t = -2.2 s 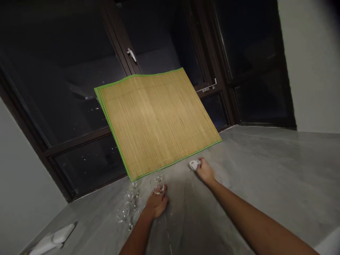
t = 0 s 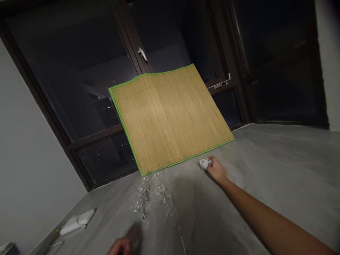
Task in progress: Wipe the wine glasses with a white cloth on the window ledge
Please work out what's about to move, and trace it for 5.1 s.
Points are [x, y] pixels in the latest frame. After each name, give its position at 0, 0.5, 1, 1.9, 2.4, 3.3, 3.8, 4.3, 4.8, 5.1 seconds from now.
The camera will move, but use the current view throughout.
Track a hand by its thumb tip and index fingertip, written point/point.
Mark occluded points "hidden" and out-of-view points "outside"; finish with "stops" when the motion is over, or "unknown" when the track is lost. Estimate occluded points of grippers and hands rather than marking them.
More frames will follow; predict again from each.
white cloth: [205, 164] [204, 164] [207, 163] [188, 171] [183, 171] [186, 170] [184, 173] [185, 178] [185, 184] [183, 182]
clear wine glass: [138, 207] [138, 207] [141, 205] [179, 180] [183, 184] [183, 181] [182, 180] [181, 182] [185, 186] [183, 184]
right hand: [209, 163]/[209, 159] [209, 163]/[209, 160] [208, 161]/[216, 151] [187, 171]/[188, 160] [186, 172]/[184, 161] [188, 171]/[186, 156] [186, 176]/[180, 162] unknown

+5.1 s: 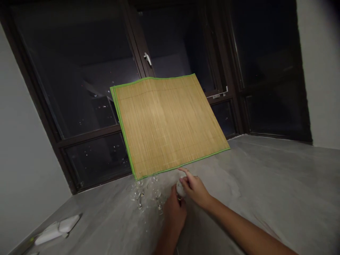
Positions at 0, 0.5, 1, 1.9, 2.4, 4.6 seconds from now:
white cloth: [181, 187] [180, 185] [177, 188] [186, 179] [189, 183] [192, 192]
clear wine glass: [181, 190] [180, 189] [176, 191] [182, 187] [185, 187] [187, 174]
right hand: [181, 179]/[177, 169] [183, 177]/[178, 168] [179, 184]/[174, 171] [184, 174]/[186, 162] [189, 168]/[188, 162] [187, 182]/[193, 175]

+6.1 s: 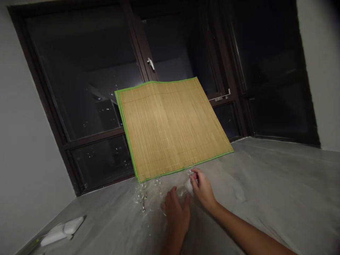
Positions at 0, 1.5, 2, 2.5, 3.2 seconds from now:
white cloth: [191, 184] [184, 189] [183, 189] [184, 198] [187, 190]
clear wine glass: [180, 193] [179, 193] [178, 194] [179, 200] [180, 193]
left hand: [184, 197]/[176, 188] [182, 196]/[175, 189] [181, 196]/[174, 189] [182, 198]/[180, 193] [178, 191]/[180, 188]
right hand: [191, 176]/[190, 172] [186, 187]/[182, 176] [186, 192]/[181, 179] [190, 210]/[177, 183] [186, 188]/[182, 175]

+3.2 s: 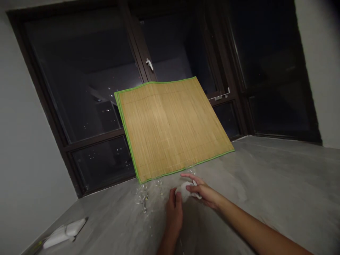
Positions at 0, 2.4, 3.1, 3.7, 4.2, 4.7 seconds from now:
white cloth: [188, 190] [190, 199] [181, 198] [180, 200] [185, 191] [183, 186]
clear wine glass: [181, 193] [197, 182] [198, 180] stops
clear wine glass: [142, 200] [148, 198] [171, 194] [173, 196] [180, 197] [182, 197]
left hand: [179, 191]/[181, 188] [149, 198]/[146, 198] [168, 200]/[166, 188] [171, 201]/[166, 191] [179, 209]/[178, 193] [180, 210]/[180, 193]
right hand: [187, 188]/[182, 175] [197, 198]/[191, 186] [186, 190]/[177, 186] [184, 199]/[180, 195] [189, 187]/[180, 184] [189, 186]/[181, 177]

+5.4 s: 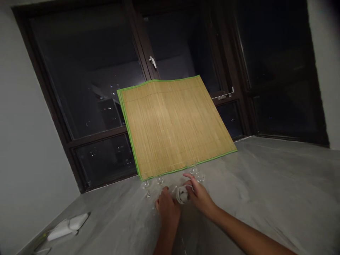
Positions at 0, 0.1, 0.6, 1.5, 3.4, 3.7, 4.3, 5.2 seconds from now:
white cloth: [183, 193] [184, 188] [187, 183] [186, 189] [190, 176] [188, 180] [175, 210] [173, 219]
clear wine glass: [178, 195] [179, 191] [178, 188] [179, 192] [171, 188] [173, 192] [172, 190] [182, 178]
left hand: [171, 200]/[169, 188] [173, 203]/[172, 189] [174, 202]/[172, 188] [173, 204]/[175, 187] [176, 191]/[172, 189] [180, 192]/[175, 188] [167, 205]/[169, 196] [160, 201]/[163, 200]
right hand: [188, 185]/[184, 175] [190, 182]/[186, 173] [189, 182]/[187, 172] [188, 186]/[186, 173] [188, 177]/[190, 162] [187, 183]/[186, 168] [180, 220]/[170, 206] [190, 200]/[179, 181]

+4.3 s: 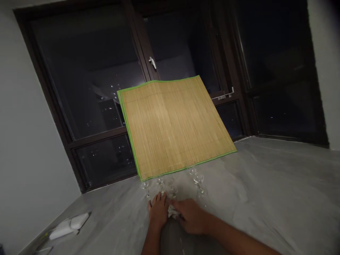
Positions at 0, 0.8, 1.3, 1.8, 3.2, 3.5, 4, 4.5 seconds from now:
white cloth: [173, 211] [171, 220] [169, 229] [171, 199] [172, 188] [175, 188] [176, 188] [170, 195]
clear wine glass: [171, 191] [181, 179] stops
clear wine glass: [160, 182] [158, 188] [157, 187] hidden [168, 193] [170, 193] [171, 192] [168, 196]
left hand: [166, 206]/[168, 196] [159, 202]/[162, 201] [163, 195]/[152, 184] unknown
right hand: [178, 221]/[169, 207] [189, 201]/[177, 182] [173, 237]/[164, 192] [175, 206]/[172, 177] [174, 192]/[173, 188] [181, 190]/[176, 180] [183, 194]/[174, 175] [176, 199]/[167, 184]

